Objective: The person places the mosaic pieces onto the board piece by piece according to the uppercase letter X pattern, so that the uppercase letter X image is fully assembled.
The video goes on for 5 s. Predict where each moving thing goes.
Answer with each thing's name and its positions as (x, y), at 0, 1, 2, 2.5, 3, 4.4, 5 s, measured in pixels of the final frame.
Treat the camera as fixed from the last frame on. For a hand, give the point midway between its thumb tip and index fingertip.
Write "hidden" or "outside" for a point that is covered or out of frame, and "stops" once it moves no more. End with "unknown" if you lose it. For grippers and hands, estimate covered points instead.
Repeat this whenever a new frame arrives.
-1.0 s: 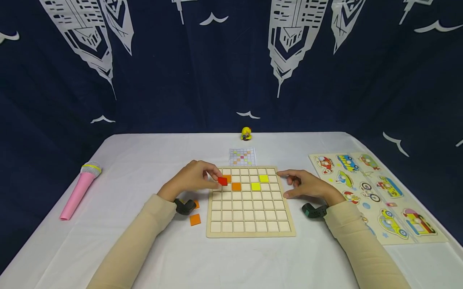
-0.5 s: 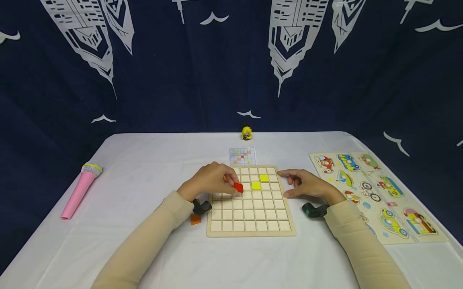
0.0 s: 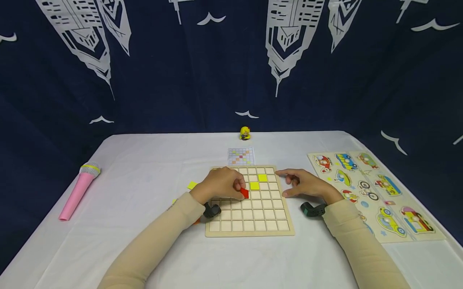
yellow square mosaic tile: (175, 201) (175, 201) (175, 201) (175, 201) (175, 201) (183, 183) (205, 187)
left hand: (248, 195) (248, 196) (219, 185) (191, 189) (181, 200) (187, 186) (207, 191)

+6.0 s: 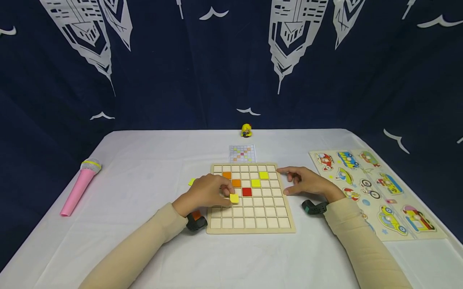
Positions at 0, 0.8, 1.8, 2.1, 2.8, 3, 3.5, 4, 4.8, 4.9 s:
orange square mosaic tile: (194, 201) (194, 201) (194, 201) (194, 201) (194, 200) (197, 199) (207, 193) (221, 197) (250, 200) (251, 200)
left hand: (236, 201) (239, 204) (205, 199) (197, 200) (195, 201) (197, 200) (207, 196) (220, 199) (250, 200) (251, 200)

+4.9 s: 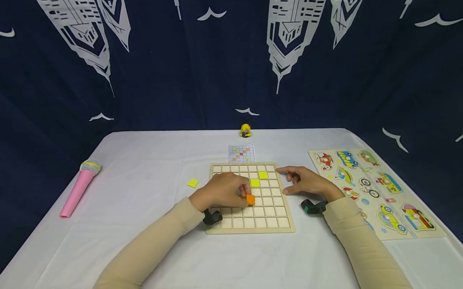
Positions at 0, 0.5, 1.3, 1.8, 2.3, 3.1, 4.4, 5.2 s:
yellow square mosaic tile: (193, 183) (193, 183) (193, 183) (193, 183) (193, 183) (193, 183) (195, 182) (215, 194)
left hand: (251, 200) (256, 201) (258, 201) (250, 190) (229, 191) (195, 179) (197, 184) (215, 196)

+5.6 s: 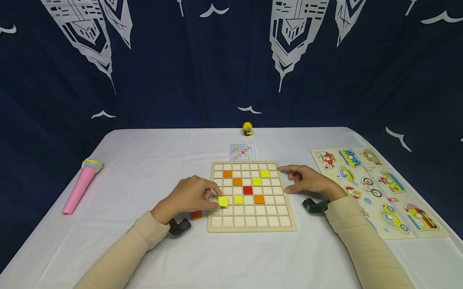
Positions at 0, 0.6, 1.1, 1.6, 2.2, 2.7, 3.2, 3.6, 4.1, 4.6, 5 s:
yellow square mosaic tile: (223, 201) (228, 209) (228, 210) (228, 210) (228, 210) (228, 210) (228, 210) (228, 210) (228, 210) (228, 210) hidden
orange square mosaic tile: (196, 215) (196, 215) (196, 215) (196, 215) (196, 215) (197, 211) (198, 204) (204, 190) (222, 190) (247, 195) (264, 203)
left hand: (224, 203) (228, 211) (229, 211) (218, 205) (202, 212) (200, 211) (200, 205) (206, 193) (224, 192) (249, 197) (266, 204)

